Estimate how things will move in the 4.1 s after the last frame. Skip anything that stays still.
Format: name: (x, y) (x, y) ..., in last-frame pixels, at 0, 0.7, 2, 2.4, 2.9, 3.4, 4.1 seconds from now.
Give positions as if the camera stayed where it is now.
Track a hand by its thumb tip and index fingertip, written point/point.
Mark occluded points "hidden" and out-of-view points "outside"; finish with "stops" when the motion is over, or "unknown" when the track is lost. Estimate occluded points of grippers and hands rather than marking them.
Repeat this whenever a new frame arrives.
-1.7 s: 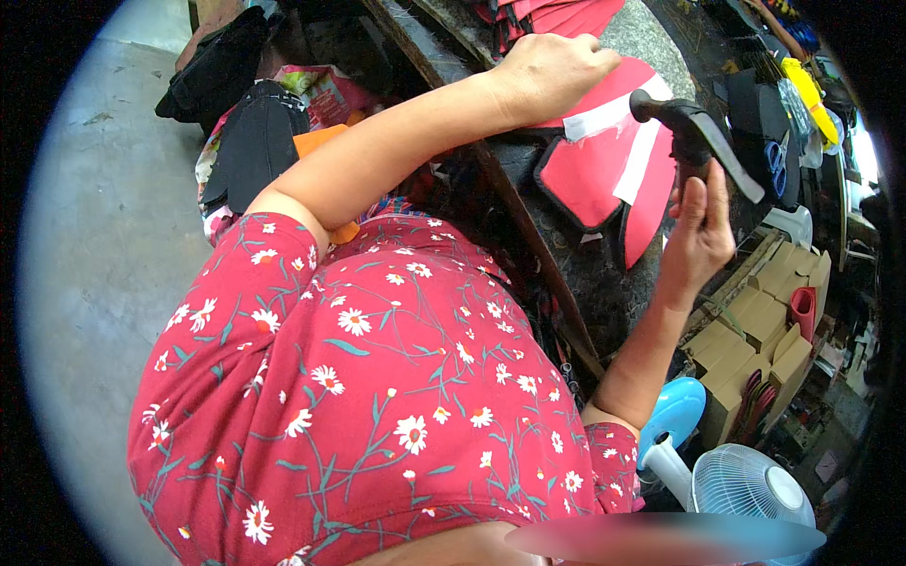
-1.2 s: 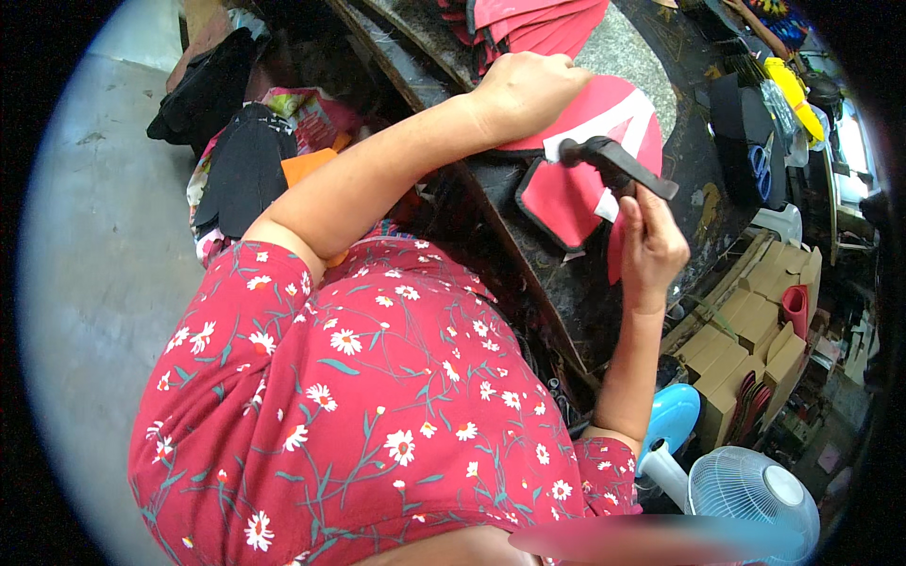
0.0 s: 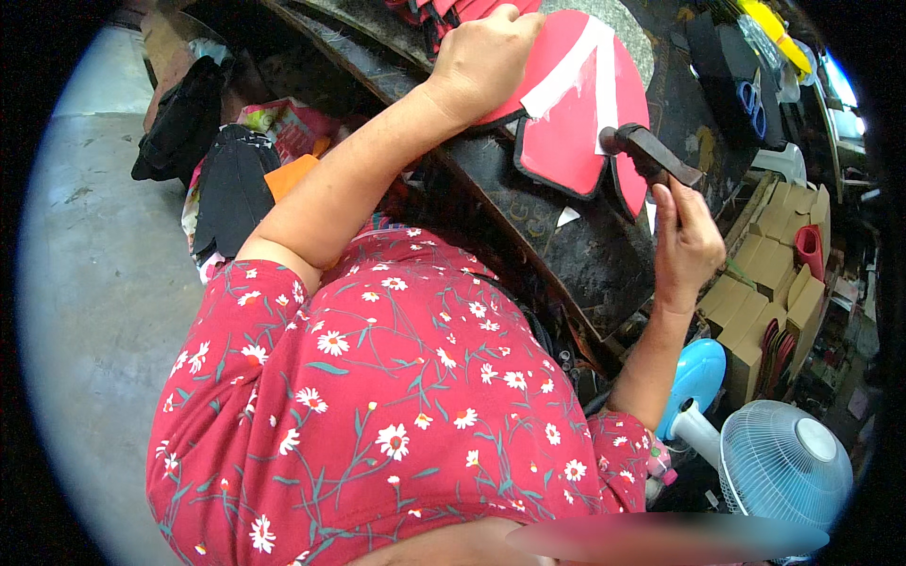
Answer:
cobbler's hammer: (651, 163) (684, 158) (688, 148) (684, 149) (661, 127) (633, 102) (590, 131)
red shoe upper with white tape: (573, 106) outside outside stops
red shoe upper with white tape: (235, 188) hidden (239, 199) (250, 208) (581, 137) (564, 146) (566, 131)
left hand: (516, 38)/(531, 21) outside (284, 175)/(233, 154) (224, 162)/(223, 162) (520, 31)/outside (541, 65)/(545, 50) (538, 58)/(545, 47)
right hand: (665, 184)/(678, 162) (688, 176)/(700, 171) (690, 175)/(700, 155) (690, 179)/(696, 153) (679, 178)/(693, 160) (642, 132)/(648, 114) (601, 154)/(608, 137)

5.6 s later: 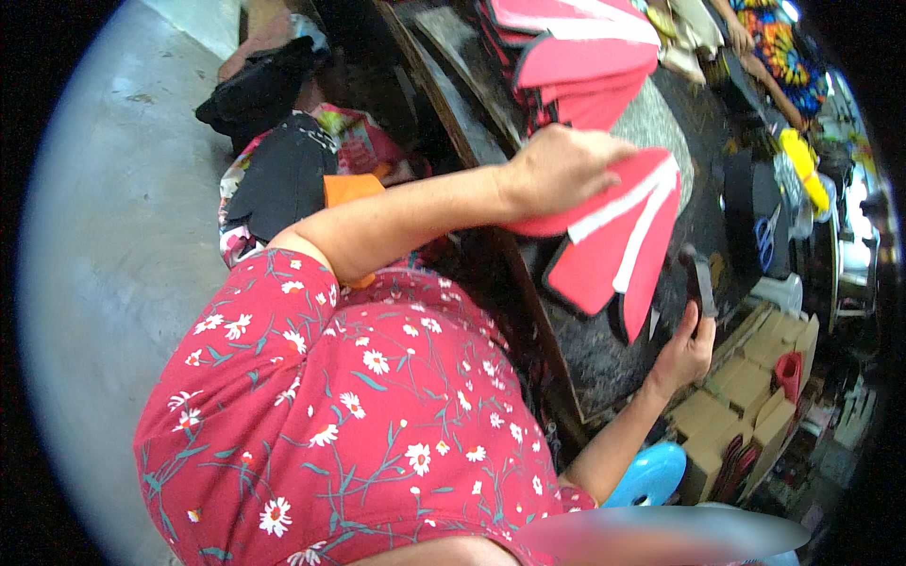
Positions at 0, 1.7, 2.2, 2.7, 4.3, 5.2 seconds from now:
cobbler's hammer: (698, 286) (679, 294) (679, 294) (679, 294) (679, 294) (679, 279)
red shoe upper with white tape: (612, 231) (575, 40) stops

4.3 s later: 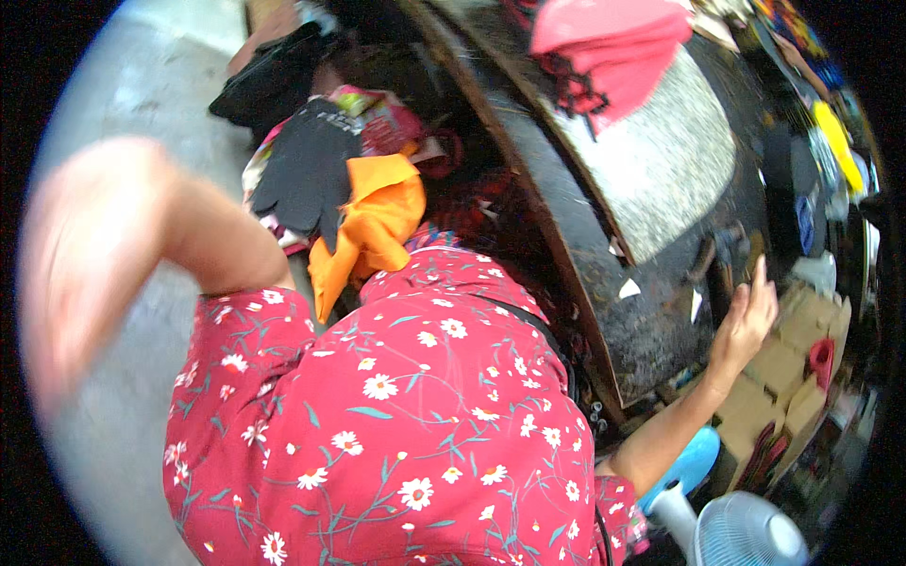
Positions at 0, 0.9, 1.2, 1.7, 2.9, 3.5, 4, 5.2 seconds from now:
cobbler's hammer: (723, 269) (719, 259) (718, 262) (796, 273) (698, 222) (698, 235) (775, 243) (702, 270)
red shoe upper with white tape: (307, 167) (298, 173) (463, 57) (639, 202) (637, 206) (644, 197) (640, 206) (645, 194)
right hand: (745, 289)/(765, 265) (716, 276)/(740, 259) (714, 282)/(733, 268) (779, 293)/(783, 269) (689, 244)/(696, 232) (704, 257)/(711, 233) (765, 260)/(763, 248) (699, 290)/(706, 271)

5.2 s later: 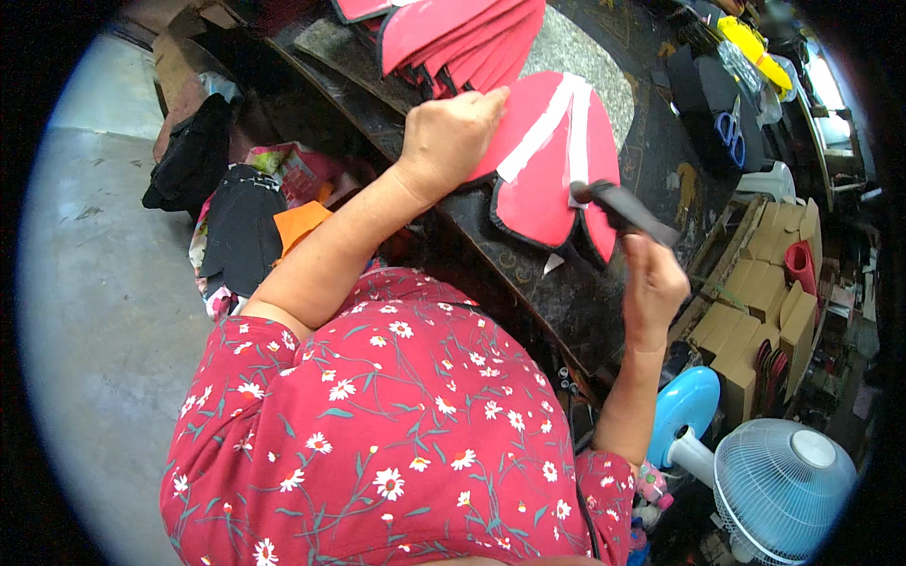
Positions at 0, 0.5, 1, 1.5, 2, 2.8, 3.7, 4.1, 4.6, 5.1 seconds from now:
cobbler's hammer: (626, 215) (649, 184) (647, 186) (648, 185) (650, 190) (651, 187) (685, 164) (655, 133) (650, 134) (595, 154)
red shoe upper with white tape: (549, 163) (543, 157) outside outside outside stops
red and black shoe upper with white tape: (242, 226) (242, 226) (242, 226) (242, 226) (242, 226) (237, 241) (540, 190) (537, 187) (540, 193) (536, 186)
left hand: (501, 114)/(503, 94) (517, 133)/(529, 78) outside (450, 10)/outside (300, 188)/(257, 163) (223, 210)/(223, 211) (533, 110)/(528, 105) (529, 107)/(530, 103) (530, 106)/(529, 102) (519, 102)/(529, 91)
right hand: (630, 236)/(633, 216) (652, 208)/(663, 187) (650, 208)/(663, 185) (653, 207)/(665, 184) (658, 204)/(668, 181) (657, 206)/(666, 182) (677, 187)/(681, 172) (657, 165)/(667, 148) (634, 165)/(639, 151) (600, 181)/(612, 159)

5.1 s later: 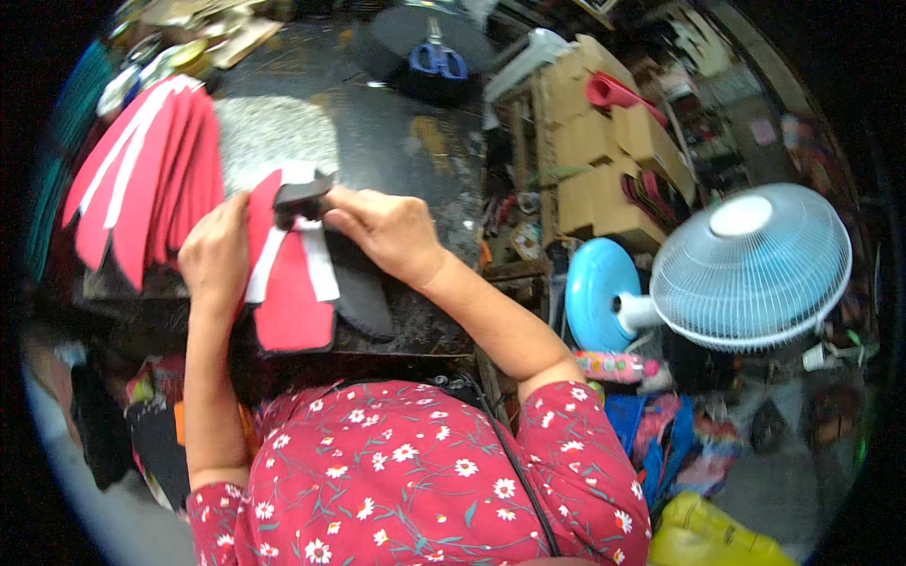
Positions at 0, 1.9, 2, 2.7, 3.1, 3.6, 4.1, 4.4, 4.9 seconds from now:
cobbler's hammer: (309, 202) (361, 120) (368, 112) (370, 193) (385, 226) (397, 165) (397, 160) stops
red and black shoe upper with white tape: (297, 262) (322, 240) (322, 240) (313, 228) (314, 225) (300, 240) (323, 168) (86, 139) (157, 153)
left hand: (241, 209)/(243, 193) (269, 184)/(270, 166) (266, 185)/(268, 166) (253, 186)/(252, 180) (251, 186)/(251, 175) (316, 244)/(306, 205) (258, 260)/(249, 214) unknown
right hand: (328, 219)/(326, 192) (376, 146)/(379, 127) (375, 147)/(380, 126) (392, 207)/(396, 189) (408, 237)/(406, 216) (411, 182)/(405, 162) (422, 172)/(417, 147) (412, 175)/(410, 148) (411, 173)/(410, 148)

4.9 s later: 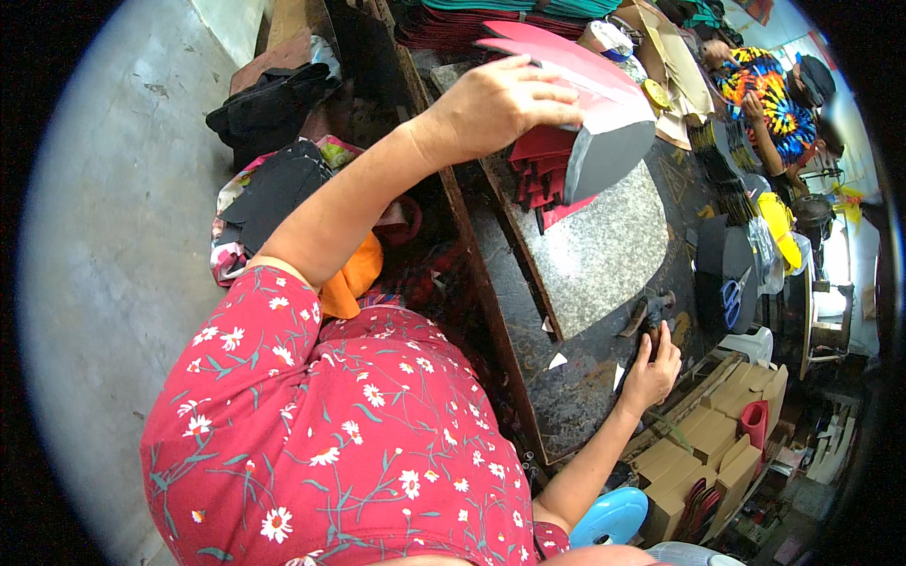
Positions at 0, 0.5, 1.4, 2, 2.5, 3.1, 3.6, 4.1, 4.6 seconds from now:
cobbler's hammer: (654, 317) (651, 318) (656, 320) (657, 302) (658, 284) (626, 291) (618, 309) (654, 283) (649, 290)
red and black shoe upper with white tape: (587, 110) (563, 88) (549, 151) stops
red shoe upper with white tape: (269, 195) (269, 195) (285, 204) (582, 294) (571, 305) stops
left hand: (529, 113)/(575, 114) (574, 175)/(586, 117) (304, 214)/(295, 196) (552, 186)/(562, 162) (581, 240)/(582, 229) (576, 232)/(583, 225) (574, 229)/(584, 222) (572, 231)/(573, 227) (581, 229)/(588, 222)
right hand: (648, 336)/(665, 323) (651, 335)/(668, 321) (656, 334)/(671, 319) (646, 338)/(664, 321) (661, 315)/(673, 301) (627, 319)/(639, 307) (603, 328)/(616, 323) (651, 306)/(666, 294) (648, 313)/(657, 304)

